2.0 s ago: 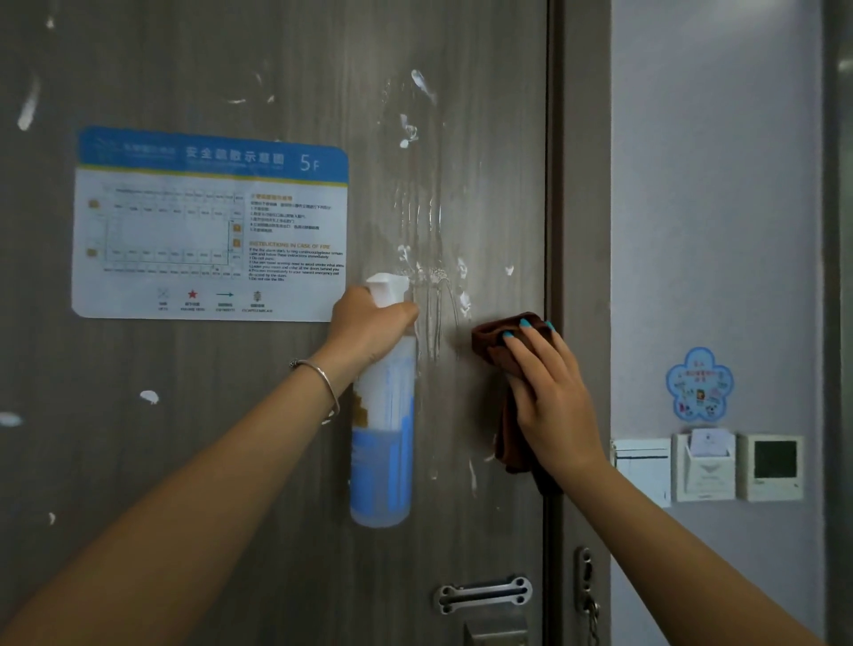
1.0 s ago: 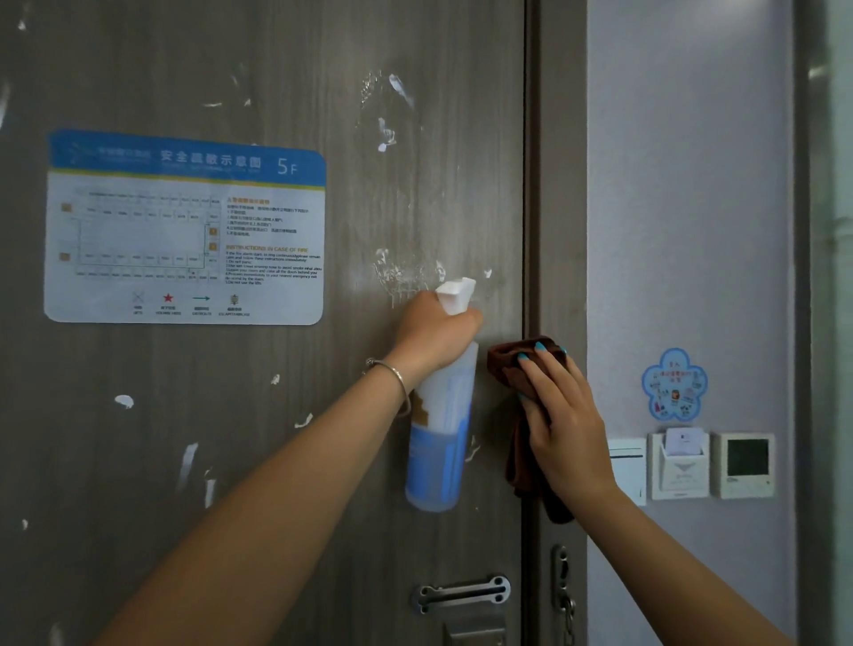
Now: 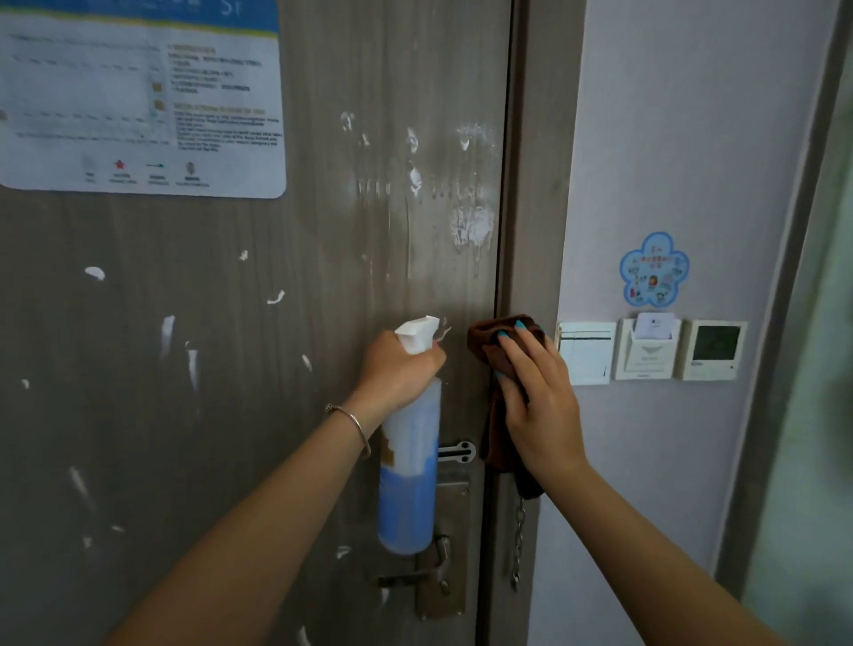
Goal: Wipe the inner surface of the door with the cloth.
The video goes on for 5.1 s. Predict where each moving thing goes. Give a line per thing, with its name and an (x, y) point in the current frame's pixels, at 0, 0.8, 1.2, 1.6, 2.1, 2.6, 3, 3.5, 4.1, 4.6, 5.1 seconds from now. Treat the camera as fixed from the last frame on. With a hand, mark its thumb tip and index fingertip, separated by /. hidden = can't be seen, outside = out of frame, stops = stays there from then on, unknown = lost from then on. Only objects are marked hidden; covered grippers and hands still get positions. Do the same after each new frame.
translucent spray bottle with blue label: (411, 442) (397, 476) (349, 483) (269, 513) (236, 501) (240, 482) (220, 465) (216, 414) (214, 395) (103, 418) (44, 404)
dark brown cloth: (503, 393) (485, 438) (447, 445) (395, 466) (357, 454) (349, 425) (344, 427) (341, 403) (351, 384) (301, 392) (221, 412)
left hand: (435, 347)/(434, 351) (426, 389)/(424, 391) (378, 396)/(373, 401) (313, 422)/(300, 431) (279, 408)/(267, 414) (270, 391)/(274, 388) (254, 368)/(247, 376) (236, 311)/(232, 326) (226, 293)/(221, 302) (120, 312)/(117, 319) (73, 304)/(77, 307)
right hand: (506, 374)/(507, 335) (493, 417)/(492, 374) (457, 425)/(460, 381) (406, 445)/(411, 401) (364, 429)/(371, 386) (355, 402)/(359, 358) (353, 404)/(355, 360) (349, 383)/(351, 339) (359, 365)/(361, 324) (307, 372)/(307, 333) (232, 392)/(231, 347)

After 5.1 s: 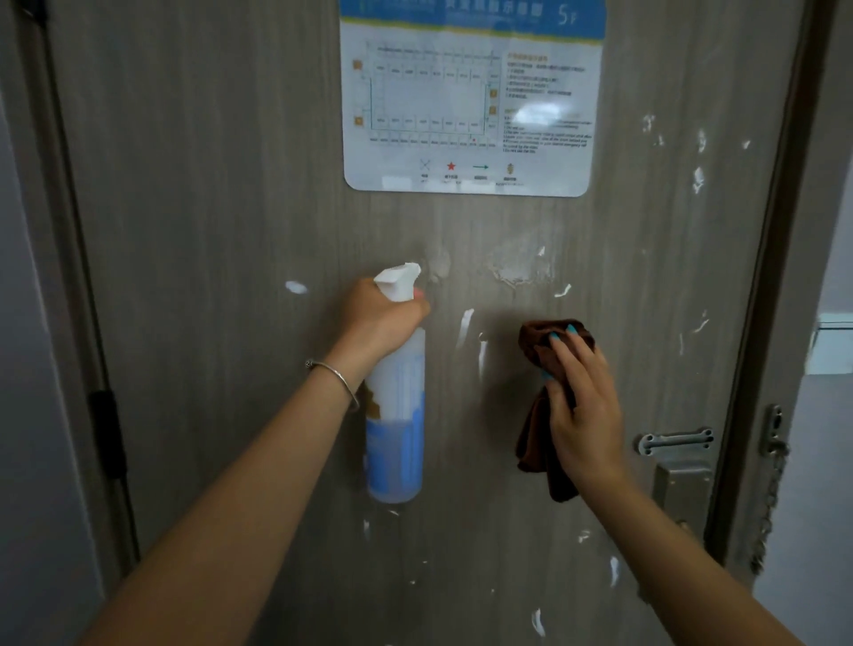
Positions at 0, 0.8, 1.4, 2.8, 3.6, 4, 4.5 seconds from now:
translucent spray bottle with blue label: (396, 390) (319, 417) (271, 423) (437, 488) (469, 487) (465, 501) (478, 527)
dark brown cloth: (546, 398) (508, 404) (468, 408) (530, 471) (575, 462) (555, 477) (495, 543)
left hand: (418, 298)/(418, 301) (323, 323)/(324, 331) (280, 334)/(282, 341) (460, 402)/(463, 399) (479, 409)/(477, 418) (474, 426)/(476, 429) (467, 447)/(473, 435)
right hand: (552, 379)/(556, 337) (516, 382)/(515, 342) (471, 387)/(471, 348) (536, 449)/(536, 408) (581, 442)/(583, 401) (561, 454)/(561, 416) (510, 505)/(497, 464)

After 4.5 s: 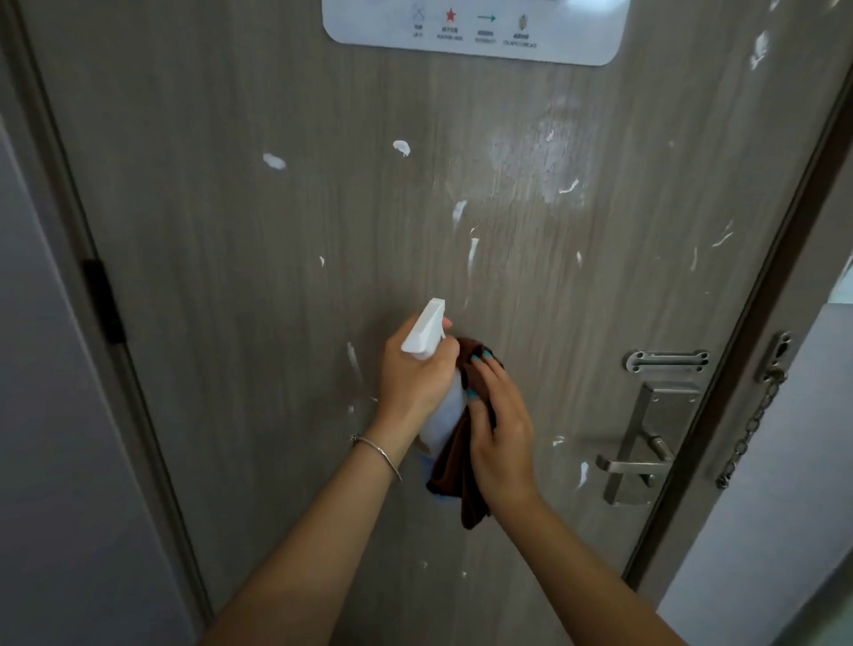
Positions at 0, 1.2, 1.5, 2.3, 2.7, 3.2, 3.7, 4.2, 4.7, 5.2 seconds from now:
translucent spray bottle with blue label: (445, 413) (327, 493) (341, 473) (351, 493) (361, 506) (370, 520) (388, 548) (366, 566) (359, 596) (362, 639)
dark brown cloth: (461, 429) (386, 471) (403, 465) (411, 473) (420, 484) (423, 491) (440, 507) (423, 520) (433, 523) (433, 477)
left hand: (443, 340)/(450, 329) (345, 415)/(342, 391) (345, 406)/(336, 388) (360, 420)/(362, 411) (369, 430)/(369, 419) (377, 439)/(378, 435) (388, 459)/(389, 466) (372, 481)/(372, 486) (370, 524)/(365, 525) (364, 565)/(365, 578)
right hand: (479, 398)/(473, 361) (407, 425)/(401, 394) (418, 428)/(414, 398) (426, 432)/(422, 405) (435, 443)/(431, 415) (439, 449)/(434, 421) (451, 464)/(444, 436) (435, 477)/(429, 448) (444, 491)/(443, 459) (441, 468)/(437, 453)

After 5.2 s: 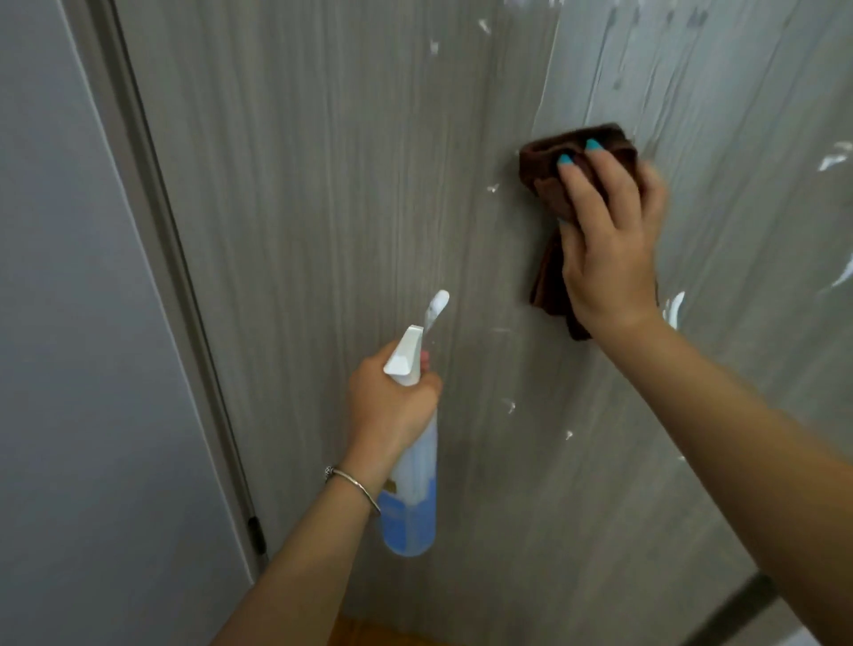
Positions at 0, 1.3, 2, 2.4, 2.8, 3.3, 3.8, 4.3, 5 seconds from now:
translucent spray bottle with blue label: (414, 454) (445, 498) (500, 546) (519, 564) (552, 582) (578, 541) (645, 489) (654, 491) (780, 462)
dark brown cloth: (561, 220) (574, 240) (587, 252) (697, 398) (731, 520) (754, 540) (829, 548) (817, 532) outside
left hand: (427, 360)/(429, 368) (473, 421)/(474, 423) (522, 465)/(510, 473) (546, 483)/(537, 487) (576, 495)/(573, 509) (608, 458)/(604, 472) (684, 393)/(687, 417) (697, 389)/(694, 412) outside
right hand: (578, 204)/(578, 162) (564, 235)/(563, 188) (572, 224)/(574, 199) (732, 377)/(733, 343) (760, 500)/(767, 464) (788, 517)/(799, 478) outside outside outside

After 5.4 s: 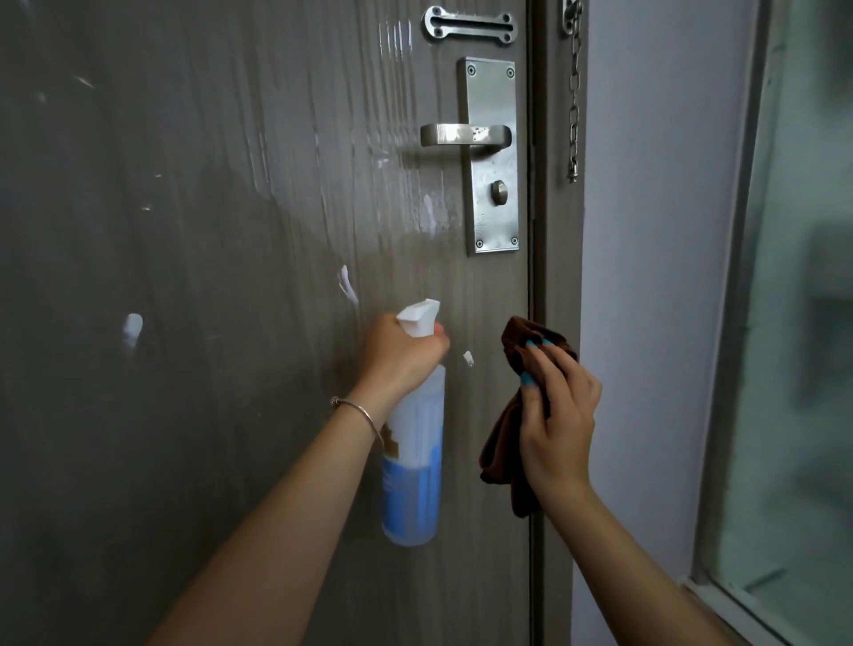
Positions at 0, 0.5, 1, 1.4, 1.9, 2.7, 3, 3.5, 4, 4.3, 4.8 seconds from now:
translucent spray bottle with blue label: (414, 429) (453, 485) (430, 523) (385, 506) (249, 252) outside outside outside outside outside outside
dark brown cloth: (517, 412) (533, 460) (519, 487) (490, 459) (380, 205) outside outside outside outside outside outside
left hand: (441, 334)/(437, 341) (468, 405)/(473, 409) (436, 434)/(434, 450) (396, 420)/(397, 427) (280, 173)/(276, 156) outside outside outside outside outside outside
right hand: (531, 382)/(532, 347) (548, 433)/(546, 401) (527, 459)/(526, 425) (501, 430)/(497, 398) (391, 175)/(382, 131) outside outside outside outside outside outside

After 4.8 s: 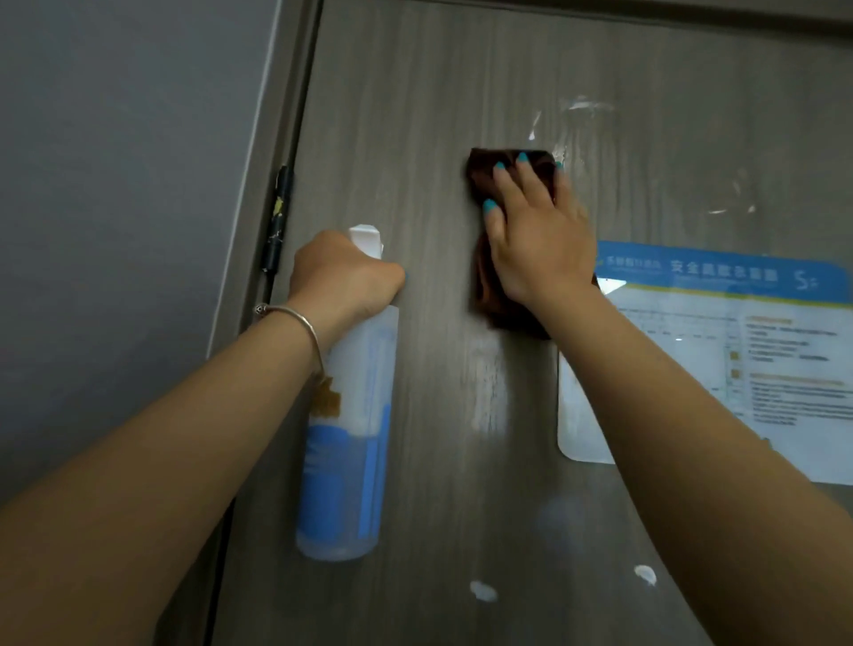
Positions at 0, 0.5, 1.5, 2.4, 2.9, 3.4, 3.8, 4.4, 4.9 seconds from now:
translucent spray bottle with blue label: (353, 398) (356, 394) (348, 395) (349, 394) (444, 364) (450, 367) (451, 375) (390, 399) (395, 395)
dark brown cloth: (501, 232) (498, 299) (507, 312) (504, 293) (533, 337) (531, 340) (527, 342) (513, 302) (512, 305)
left hand: (394, 269)/(365, 263) (391, 274)/(367, 264) (393, 270)/(365, 260) (394, 269)/(368, 261) (476, 269)/(482, 244) (483, 268)/(484, 260) (492, 280)/(496, 260) (434, 299)/(430, 288) (420, 296)/(408, 290)
right hand: (494, 203)/(504, 164) (490, 268)/(498, 232) (510, 276)/(521, 243) (510, 260)/(520, 223) (552, 314)/(570, 282) (547, 318)/(569, 282) (547, 317)/(567, 283) (514, 266)/(520, 228) (533, 277)/(527, 240)

